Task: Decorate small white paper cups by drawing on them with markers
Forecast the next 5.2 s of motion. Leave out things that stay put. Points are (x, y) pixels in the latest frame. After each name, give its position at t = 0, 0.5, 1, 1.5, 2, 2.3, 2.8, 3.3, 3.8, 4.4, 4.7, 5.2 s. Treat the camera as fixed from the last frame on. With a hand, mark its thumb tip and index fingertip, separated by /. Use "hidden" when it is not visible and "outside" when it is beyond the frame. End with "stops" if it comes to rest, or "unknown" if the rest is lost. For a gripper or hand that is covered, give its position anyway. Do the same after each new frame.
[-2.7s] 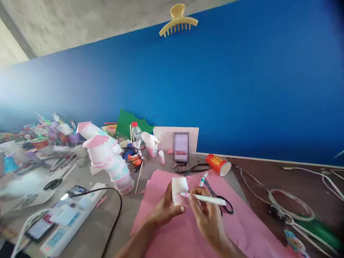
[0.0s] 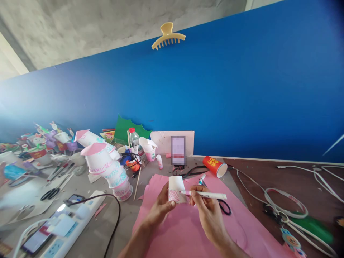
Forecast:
white marker with pink tip: (204, 194) (203, 196) (202, 196) (202, 195) (201, 197) (202, 196) (202, 195) (204, 193) (203, 195) (202, 202) stops
right hand: (191, 189)/(190, 195) (190, 190)/(189, 197) (189, 191)/(190, 198) (190, 191)/(191, 198) (188, 193)/(190, 200) (189, 191)/(191, 199) (189, 190)/(191, 199) (193, 188)/(189, 191) (194, 190)/(189, 192) (191, 196)/(185, 198) stops

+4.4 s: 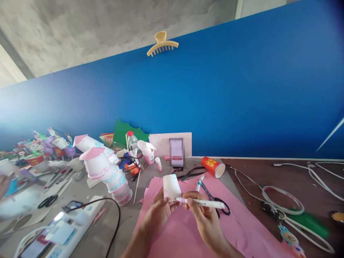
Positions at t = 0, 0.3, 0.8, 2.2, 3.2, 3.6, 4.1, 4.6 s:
left hand: (169, 196)/(176, 183) (170, 200)/(176, 186) (171, 201)/(177, 183) (173, 201)/(178, 187) (173, 202)/(178, 185) (173, 201)/(178, 184) (174, 202)/(179, 187) (174, 202)/(179, 189)

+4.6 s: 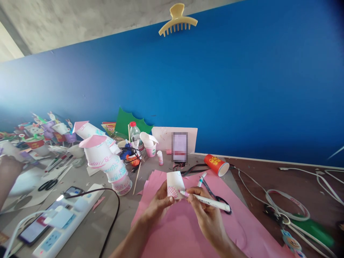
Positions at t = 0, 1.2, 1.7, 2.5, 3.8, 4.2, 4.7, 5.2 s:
left hand: (175, 198)/(181, 185) (175, 197)/(180, 183) (175, 198)/(179, 179) stops

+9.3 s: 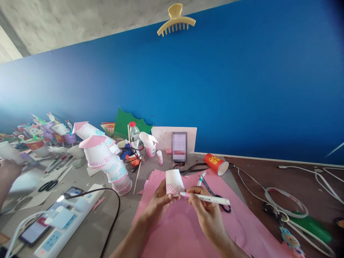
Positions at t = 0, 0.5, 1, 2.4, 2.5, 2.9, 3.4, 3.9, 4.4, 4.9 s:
left hand: (174, 195)/(177, 176) (174, 194)/(178, 177) (174, 195)/(180, 182) (175, 195)/(181, 185) (175, 194)/(181, 185) (174, 194)/(178, 183) (174, 194)/(178, 178) stops

